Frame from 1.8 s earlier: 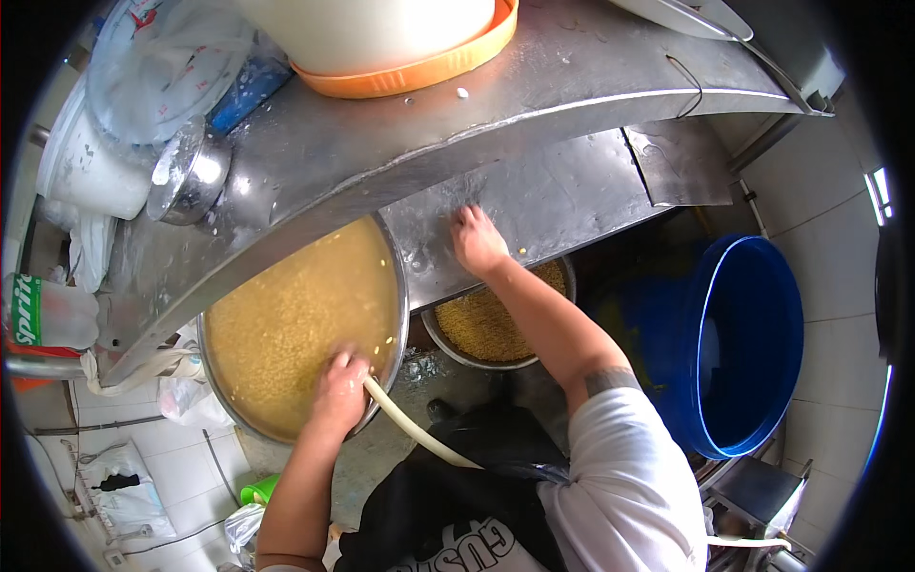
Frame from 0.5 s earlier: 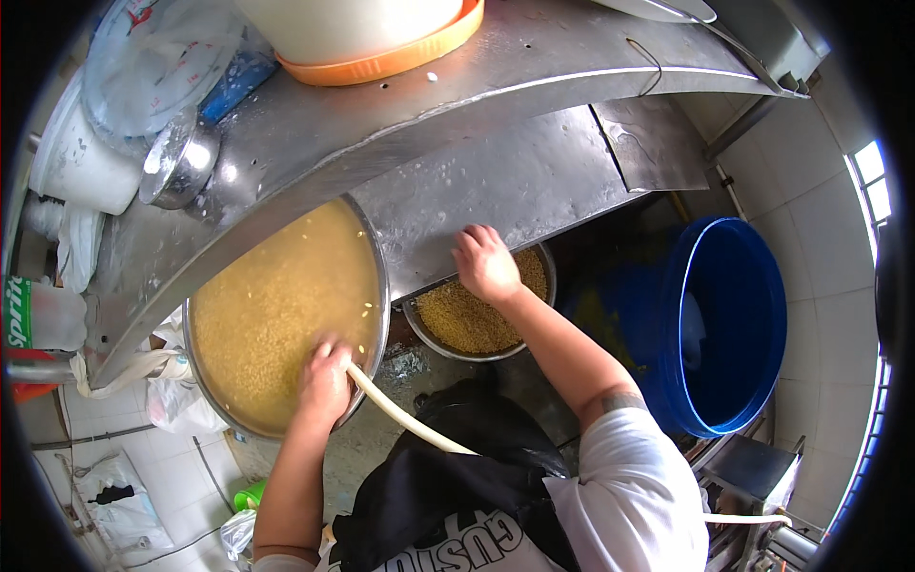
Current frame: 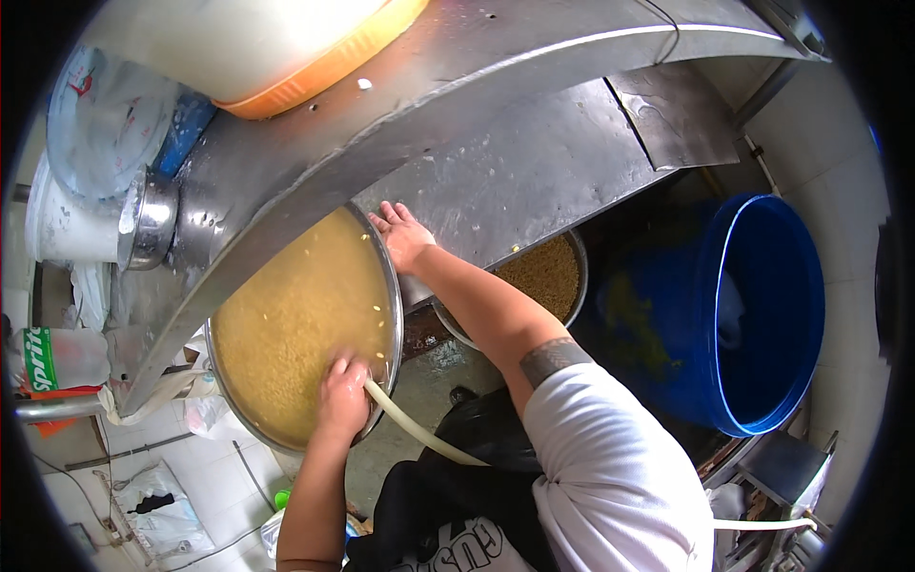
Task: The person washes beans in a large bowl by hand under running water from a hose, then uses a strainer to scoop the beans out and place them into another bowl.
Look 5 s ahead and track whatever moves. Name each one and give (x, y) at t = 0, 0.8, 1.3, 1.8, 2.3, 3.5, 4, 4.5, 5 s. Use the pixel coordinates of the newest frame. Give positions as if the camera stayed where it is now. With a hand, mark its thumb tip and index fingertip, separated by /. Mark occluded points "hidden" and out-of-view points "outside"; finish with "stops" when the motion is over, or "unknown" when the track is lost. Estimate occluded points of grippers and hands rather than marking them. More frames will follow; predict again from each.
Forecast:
cream rubber water hose: (415, 430) (436, 426) (433, 427) (446, 417) (462, 396) (471, 382) (521, 402) (457, 400) (423, 420)
soaked yellow beans: (293, 343) (293, 343) (293, 343) (293, 343) (293, 343) (293, 343) (293, 343) (293, 343) (311, 346)
left hand: (362, 373)/(365, 363) (372, 366)/(371, 358) (374, 385)/(375, 370) (384, 367)/(386, 355) (379, 349)/(384, 346) (407, 346)/(404, 339) (392, 336)/(396, 332) (370, 336)/(378, 326) (293, 340)/(292, 327)
right hand: (378, 248)/(368, 224) (494, 256)/(503, 250) (367, 175)/(370, 162) (404, 194)/(400, 181) (488, 280)/(487, 249) (411, 275)/(408, 263) (472, 263)/(462, 250) (445, 440)/(445, 404) (474, 468)/(449, 433)

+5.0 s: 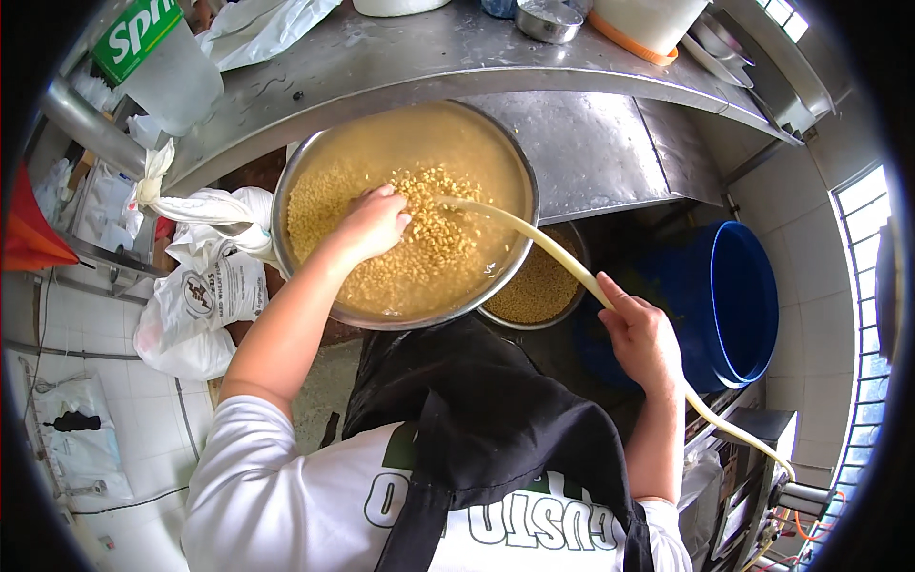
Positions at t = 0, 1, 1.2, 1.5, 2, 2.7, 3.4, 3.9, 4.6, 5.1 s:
cream rubber water hose: (575, 267) (557, 280) (548, 287) (547, 284) (551, 290) (583, 306) (673, 302) (712, 302) (736, 301) (785, 342)
soaked yellow beans: (415, 229) (402, 218) (409, 221) (394, 220) (400, 209) (411, 214) (407, 206) (416, 215) (429, 219) (429, 219)
left hand: (405, 213)/(399, 206) (374, 275)/(369, 266) (383, 267)/(378, 264) (359, 252)/(358, 248) (391, 241)/(389, 243) (436, 238)/(426, 201) (502, 207)/(490, 204) (455, 205)/(439, 205) (405, 251)/(403, 247) (417, 280)/(405, 284)
right hand: (608, 313)/(602, 272) (583, 315)/(579, 280) (571, 318)/(564, 282) (568, 311)/(558, 274) (559, 310)/(557, 277) (593, 331)/(586, 290) (716, 389)/(721, 345) (758, 406)/(766, 369) (767, 380)/(774, 352) (807, 414)/(815, 397)

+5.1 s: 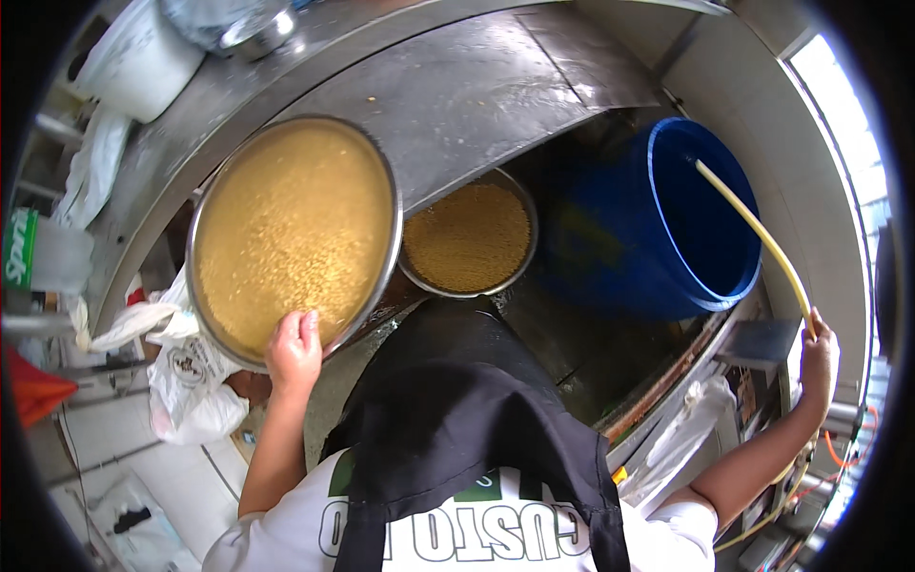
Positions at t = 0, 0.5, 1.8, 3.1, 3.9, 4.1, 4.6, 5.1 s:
cream rubber water hose: (769, 240) (718, 253) (735, 348) stops
soaked yellow beans: (300, 257) (300, 257) (312, 262) (312, 259) (286, 265) (275, 283) (303, 267) (316, 273)
left hand: (312, 311)/(306, 318) (316, 313)/(296, 302) (276, 250)/(261, 246) (296, 246)/(312, 249) (264, 237)/(280, 237) (261, 246)/(263, 230) (244, 199)/(238, 187) (243, 206)/(242, 198)
right hand: (813, 326)/(819, 303) (732, 268)/(732, 251) (348, 269)/(326, 210) (291, 225)/(318, 229) (286, 220)/(291, 218) (267, 235)/(276, 217) (313, 182)/(318, 141) (327, 178)/(330, 150)

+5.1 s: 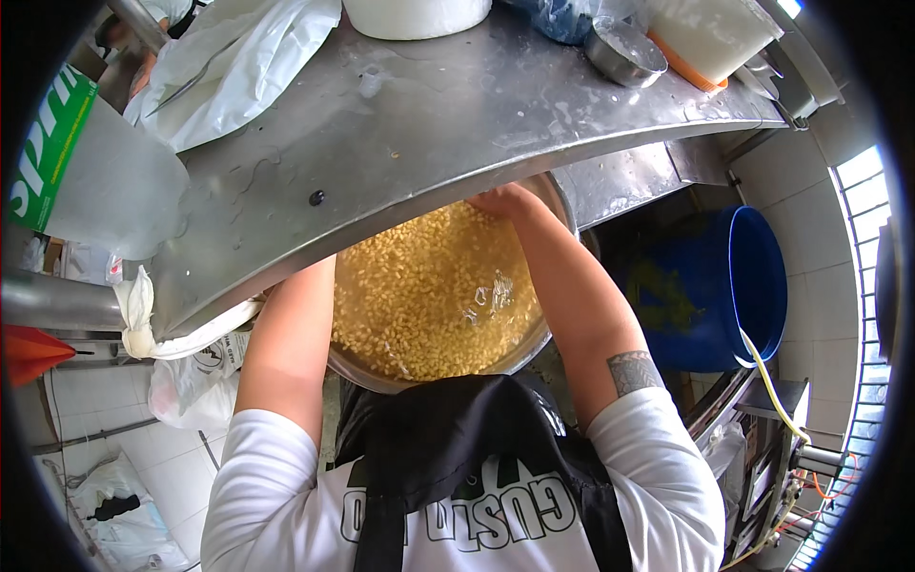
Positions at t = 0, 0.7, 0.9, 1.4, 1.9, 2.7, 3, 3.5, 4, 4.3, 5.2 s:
soaked yellow beans: (422, 286) (417, 277) (410, 276) (414, 261) (418, 260) (402, 289) (399, 297) (401, 302) (414, 290) (431, 295) (418, 290)
left hand: (350, 194)/(339, 185) (367, 196)/(370, 197) (360, 203)/(369, 205) (372, 215)/(386, 216) (385, 208)/(403, 217) (367, 227)/(395, 234) (375, 229)/(404, 238) (381, 230)/(410, 230) (394, 221)/(414, 227) (394, 254)/(382, 231) (418, 356)/(422, 343)
right hand: (444, 187)/(447, 157) (453, 205)/(448, 199) (442, 214)/(442, 204) (436, 208)/(428, 198) (441, 193)/(422, 214) (435, 274)/(434, 240) (448, 268)/(441, 241) (412, 261)/(408, 245) (472, 247)/(472, 237) (627, 322)/(630, 322) (606, 304)/(604, 294)

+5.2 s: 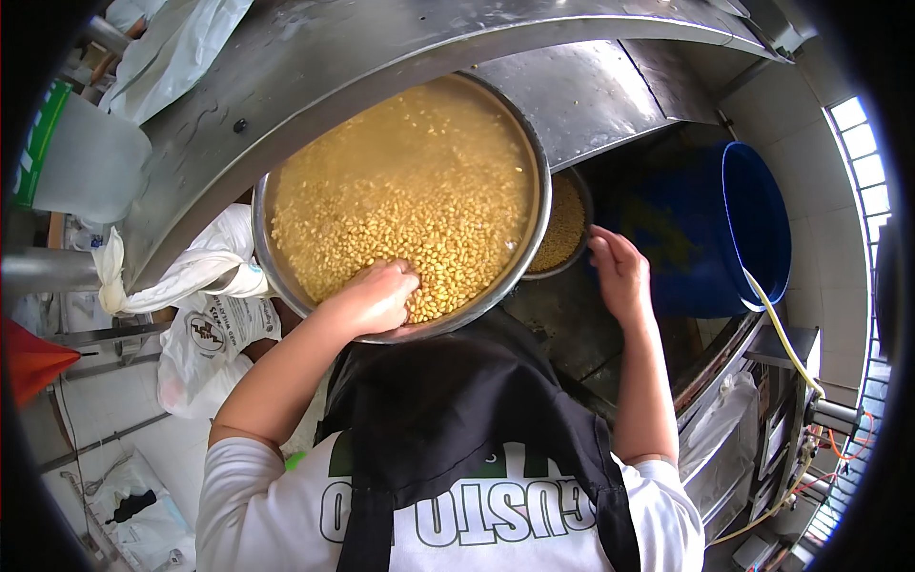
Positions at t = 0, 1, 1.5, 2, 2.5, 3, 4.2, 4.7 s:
soaked yellow beans: (400, 236) (406, 221) (397, 198) (375, 234) (412, 209) (399, 226) (396, 245) (380, 241)
left hand: (401, 301)/(406, 289) (385, 267)/(382, 256) (389, 245)/(388, 232) (372, 203)/(384, 208) (383, 175)/(406, 177) (369, 182)/(378, 177) (333, 139)/(315, 125) (325, 150)/(311, 145)
right hand: (597, 241)/(595, 232) (457, 210)/(460, 196) (476, 184)/(478, 179) (429, 185)/(420, 174) (418, 156)/(405, 169) (403, 172)/(400, 169) (409, 139)/(427, 127) (394, 176)/(382, 167)

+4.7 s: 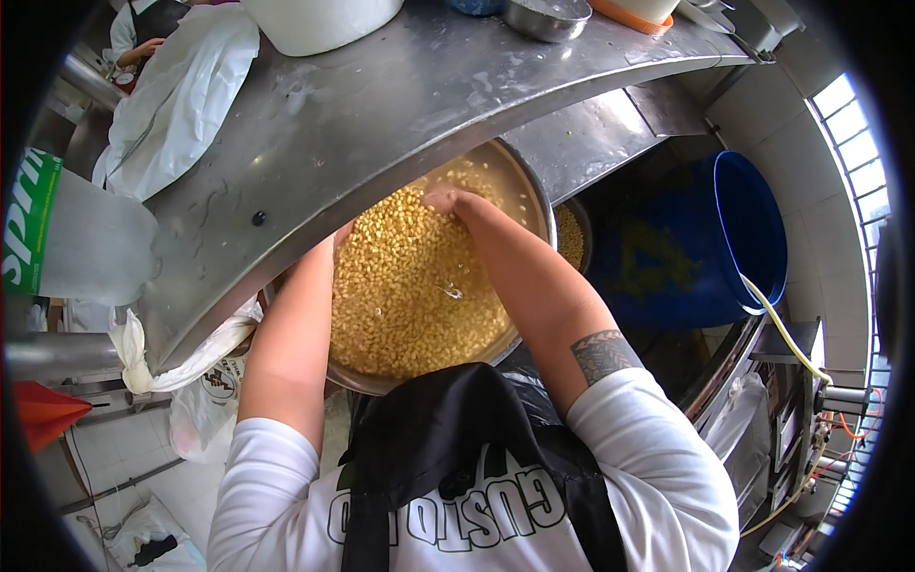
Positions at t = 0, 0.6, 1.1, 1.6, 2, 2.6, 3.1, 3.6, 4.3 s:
soaked yellow beans: (403, 272) (421, 246) (429, 238) (433, 234) (451, 237) (415, 262) (424, 263) (424, 263) (446, 253)
left hand: (347, 182)/(332, 175) (373, 183)/(380, 189) (372, 185)/(392, 188) (376, 189)/(396, 191) (415, 256)/(407, 224) (383, 272)/(371, 233) (415, 299)/(406, 277) (489, 398)/(495, 337) (466, 264)/(461, 266)
right hand: (417, 207)/(405, 197) (457, 192)/(451, 184) (451, 166)/(438, 159) (445, 170)/(410, 190) (456, 168)/(436, 174) (449, 257)/(453, 220) (496, 275)/(509, 242) (504, 299)/(516, 265) (515, 397)/(520, 383)

